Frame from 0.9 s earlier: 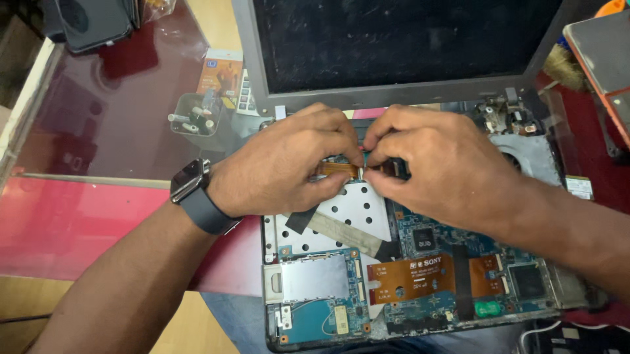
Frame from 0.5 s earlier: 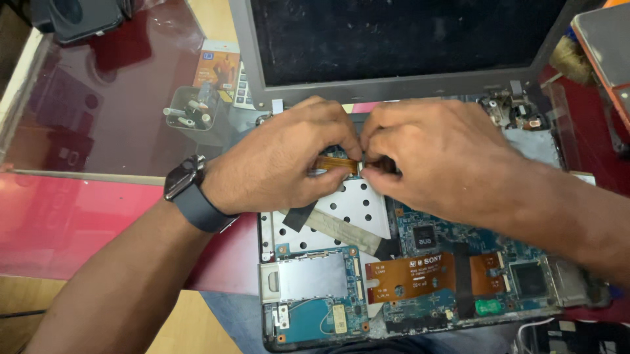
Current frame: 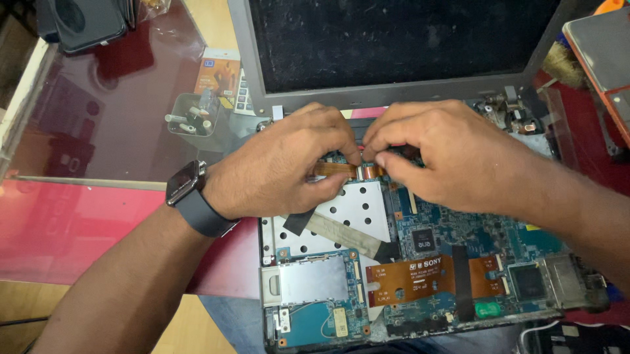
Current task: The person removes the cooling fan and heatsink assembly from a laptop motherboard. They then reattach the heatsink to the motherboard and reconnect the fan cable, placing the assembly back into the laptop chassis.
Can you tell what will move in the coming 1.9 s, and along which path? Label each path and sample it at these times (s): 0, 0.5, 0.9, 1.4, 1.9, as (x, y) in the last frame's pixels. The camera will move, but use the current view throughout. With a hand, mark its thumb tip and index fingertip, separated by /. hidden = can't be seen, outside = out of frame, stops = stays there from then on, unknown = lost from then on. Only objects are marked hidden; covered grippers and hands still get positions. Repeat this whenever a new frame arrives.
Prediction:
right hand: (380, 163)/(367, 165) (388, 163)/(365, 176) (371, 177)/(370, 174) (367, 180)/(375, 177) (372, 176)/(367, 165)

